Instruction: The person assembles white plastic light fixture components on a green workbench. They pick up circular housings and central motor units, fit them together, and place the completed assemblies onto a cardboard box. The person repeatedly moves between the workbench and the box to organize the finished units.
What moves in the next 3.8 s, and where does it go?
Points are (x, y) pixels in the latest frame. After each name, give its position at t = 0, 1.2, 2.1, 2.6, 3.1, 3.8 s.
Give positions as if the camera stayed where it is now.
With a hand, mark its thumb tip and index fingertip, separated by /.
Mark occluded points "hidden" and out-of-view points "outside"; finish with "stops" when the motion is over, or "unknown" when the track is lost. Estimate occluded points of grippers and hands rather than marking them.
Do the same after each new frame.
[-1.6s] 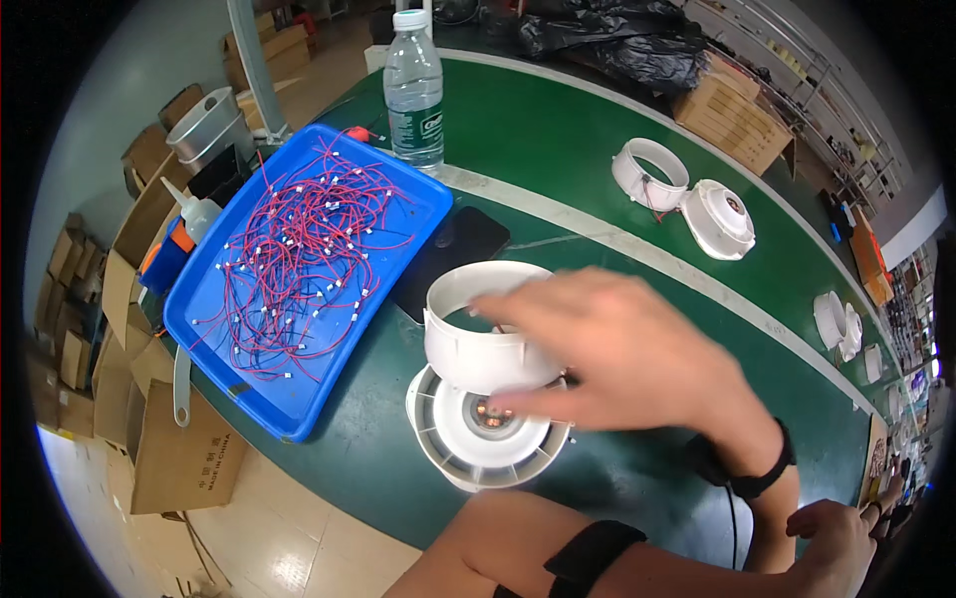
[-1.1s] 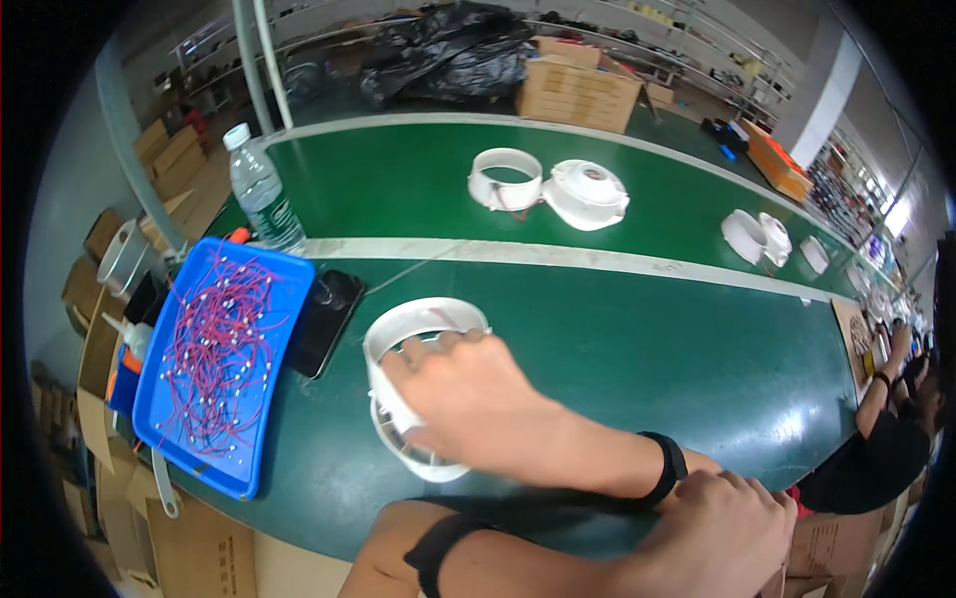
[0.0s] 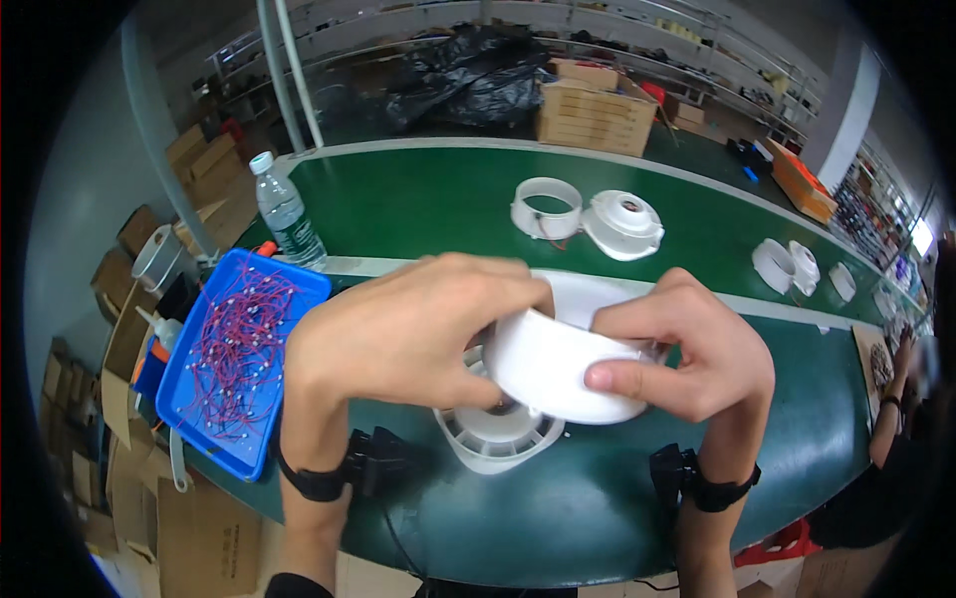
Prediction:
white plastic ring housing with wire: (571, 351) (367, 207) hidden hidden hidden hidden
white motor base: (497, 423) (433, 217) (562, 320) hidden hidden hidden
left hand: (495, 388)/(532, 327) (430, 519)/(439, 495) (438, 533)/(458, 496) outside/(707, 585) unknown
right hand: (599, 382)/(619, 372) (467, 227)/(470, 213) (641, 548)/(678, 510) (664, 591)/(672, 576) unknown

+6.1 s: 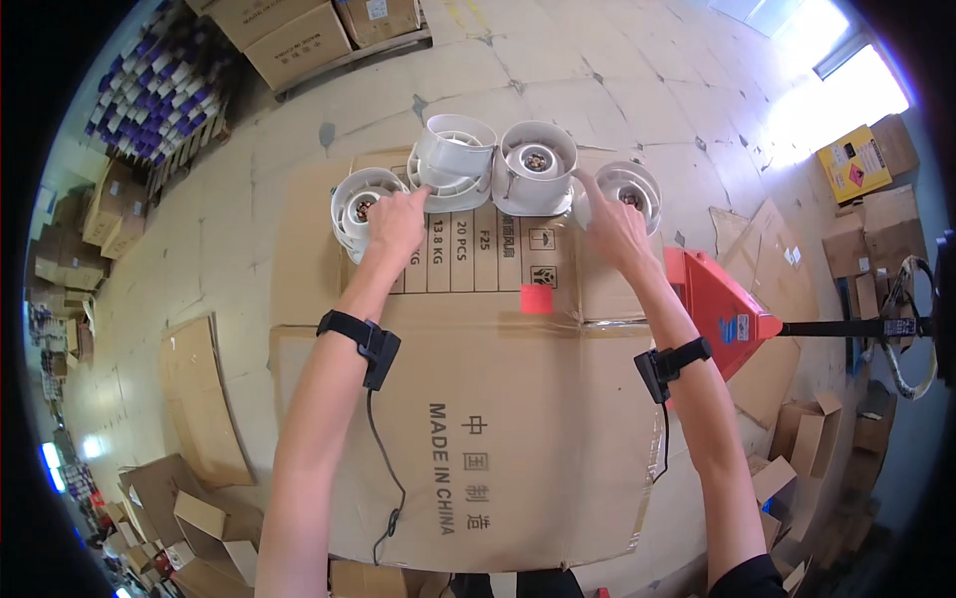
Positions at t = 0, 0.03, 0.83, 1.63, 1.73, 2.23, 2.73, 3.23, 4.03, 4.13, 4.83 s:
white motor unit with ring: (366, 209) (369, 208) (367, 215) (348, 313) (344, 326) (341, 415) outside hidden outside outside outside
white motor base: (450, 179) (450, 179) (447, 177) (446, 300) (445, 326) (445, 404) outside hidden outside outside outside
white plastic ring housing with wire: (457, 147) (457, 147) (457, 143) (448, 270) (447, 301) (442, 385) (513, 590) outside stops
white motor unit with ring: (535, 167) (535, 167) (530, 184) (540, 252) (541, 255) (553, 346) (497, 493) outside (380, 451) (466, 537) outside
white motor unit with ring: (627, 197) (630, 200) (625, 203) (630, 243) (632, 247) (642, 336) (595, 496) outside (468, 479) (559, 575) outside
left hand: (409, 219)/(428, 190) (409, 218)/(428, 190) (416, 213)/(423, 200) (395, 321)/(403, 312) (391, 341)/(397, 335) (394, 424)/(400, 414) outside outside outside outside outside
right hand: (599, 224)/(588, 173) (599, 223)/(586, 170) (584, 227)/(565, 196) (589, 273)/(573, 255) (594, 277)/(576, 260) (606, 373)/(589, 355) (563, 504)/(542, 492) outside (455, 465)/(428, 442) (538, 555)/(514, 533) outside

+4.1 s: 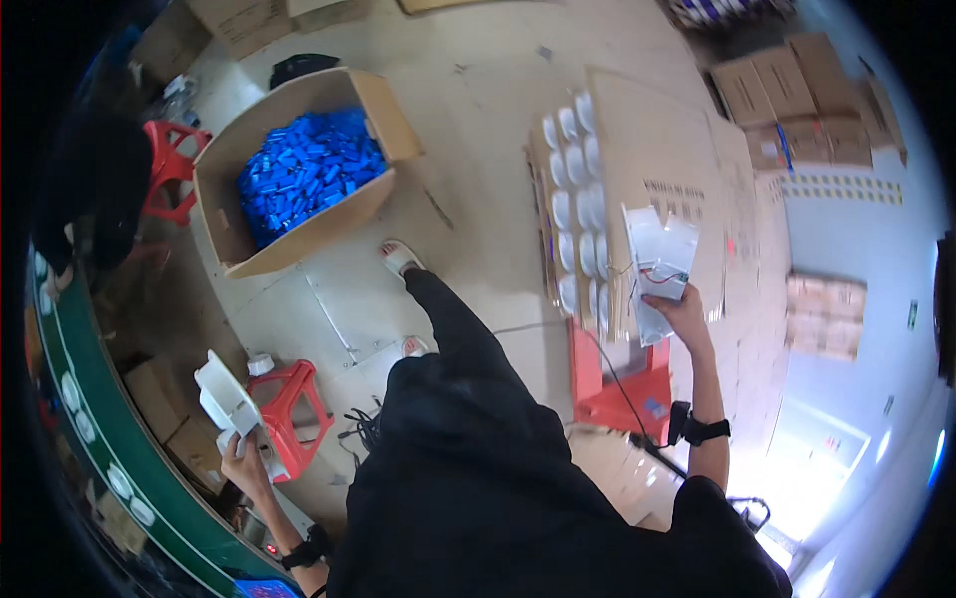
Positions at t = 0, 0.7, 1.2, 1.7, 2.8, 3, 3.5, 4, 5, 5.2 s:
white motor unit with ring: (246, 448) (212, 408) (194, 514) (198, 523) (189, 537) stops
white motor base: (226, 393) (238, 337) (164, 464) (173, 497) (173, 510) (172, 510) (168, 522) (161, 532) stops
white plastic ring housing with wire: (260, 363) (260, 363) (260, 363) (260, 363) hidden hidden hidden hidden (223, 366) (136, 432)
white motor unit with ring: (660, 250) (455, 397) (153, 373) (115, 435) (138, 462) stops
white motor unit with ring: (654, 317) (464, 474) (159, 312) (95, 391) (119, 431) stops
left hand: (248, 432)/(240, 430) (248, 385)/(241, 374) (189, 491)/(183, 484) (186, 505)/(185, 504) (187, 514)/(177, 519) (180, 505)/(161, 502) (170, 511)/(162, 512) (198, 465)/(202, 462) (236, 361)/(231, 360) (162, 434)/(161, 429)
right hand: (646, 300)/(652, 280) (460, 453)/(463, 425) (199, 371)/(181, 347) (120, 419)/(113, 413) (156, 442)/(154, 450) (152, 438)/(149, 443) (157, 438)/(154, 441) (152, 445)/(146, 448) (287, 375)/(293, 373) (141, 365)/(142, 363)

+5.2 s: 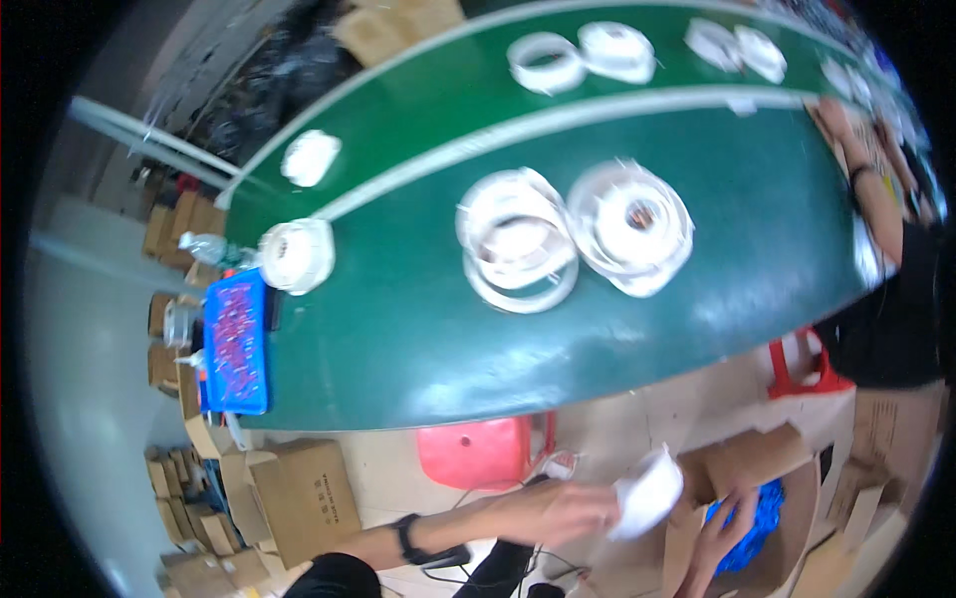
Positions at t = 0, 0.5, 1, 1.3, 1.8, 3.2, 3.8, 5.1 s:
white plastic ring housing with wire: (645, 496) (239, 197) (262, 182) stops
left hand: (594, 519)/(603, 507) (260, 219)/(262, 207) (316, 334)/(325, 328) (518, 575)/(519, 568) outside unknown
right hand: (725, 499)/(726, 485) (649, 323)/(665, 289) (644, 317)/(656, 309) (671, 518)/(667, 510) outside unknown

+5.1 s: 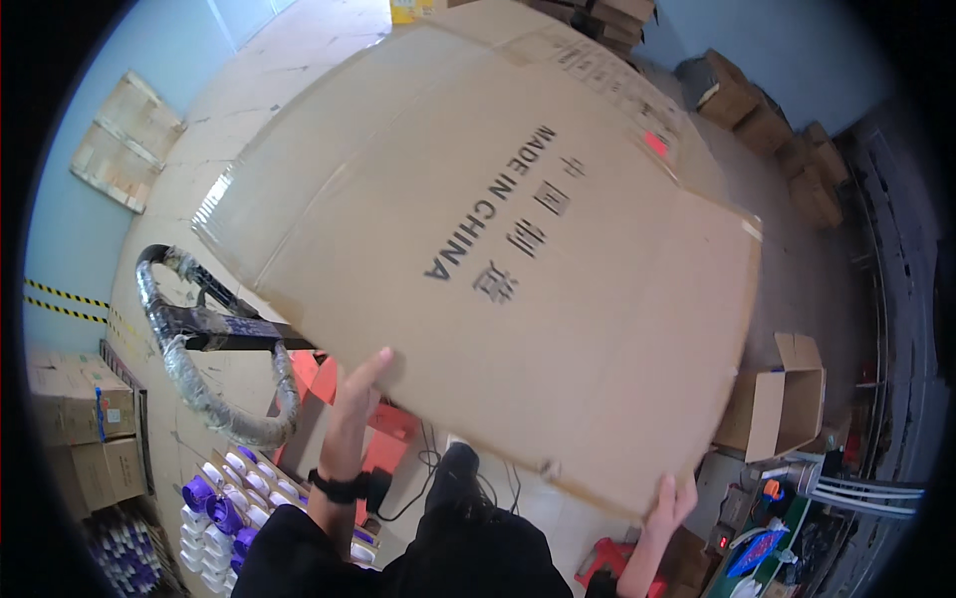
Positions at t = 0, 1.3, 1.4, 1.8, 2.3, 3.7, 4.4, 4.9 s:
large printed cardboard sheet: (500, 247) (433, 266) stops
white motor unit with ring: hidden outside outside outside (352, 591) outside outside hidden
left hand: (386, 352)/(381, 318) outside/(445, 597) outside outside outside outside (703, 584)/(716, 580) outside
right hand: (669, 477)/(673, 457) (577, 448)/(571, 448) (540, 449)/(537, 447) outside outside/(367, 595) outside outside outside

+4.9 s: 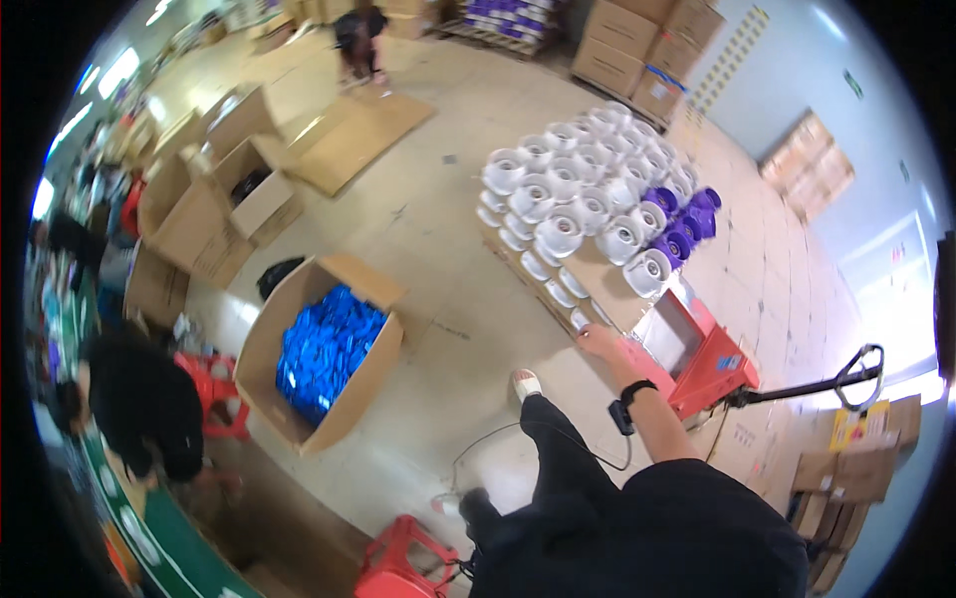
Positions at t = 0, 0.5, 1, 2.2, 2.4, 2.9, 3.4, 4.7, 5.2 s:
white motor unit with ring: (560, 233) (560, 233) (548, 234) (532, 271) (477, 319) (423, 470) (425, 444) outside outside
white motor unit with ring: (648, 271) (648, 271) (643, 268) (646, 284) (641, 282) (637, 285) (646, 284) (422, 427) (186, 560)
white motor unit with ring: (621, 238) (621, 238) (621, 238) (611, 258) (603, 256) (603, 253) (605, 272) (396, 445) (205, 575)
left hand: outside (530, 253)/(540, 234) (541, 256)/(546, 250) (546, 290)/(532, 286) (497, 335)/(484, 331) (437, 475)/(420, 471) (443, 455)/(419, 448) outside outside
right hand: (575, 336)/(573, 336) (623, 275)/(630, 252) (617, 279)/(626, 253) (618, 271)/(619, 271) (615, 279)/(621, 276) (612, 279)/(617, 272) (626, 287)/(625, 284) (419, 440)/(411, 429) (196, 560)/(195, 559)

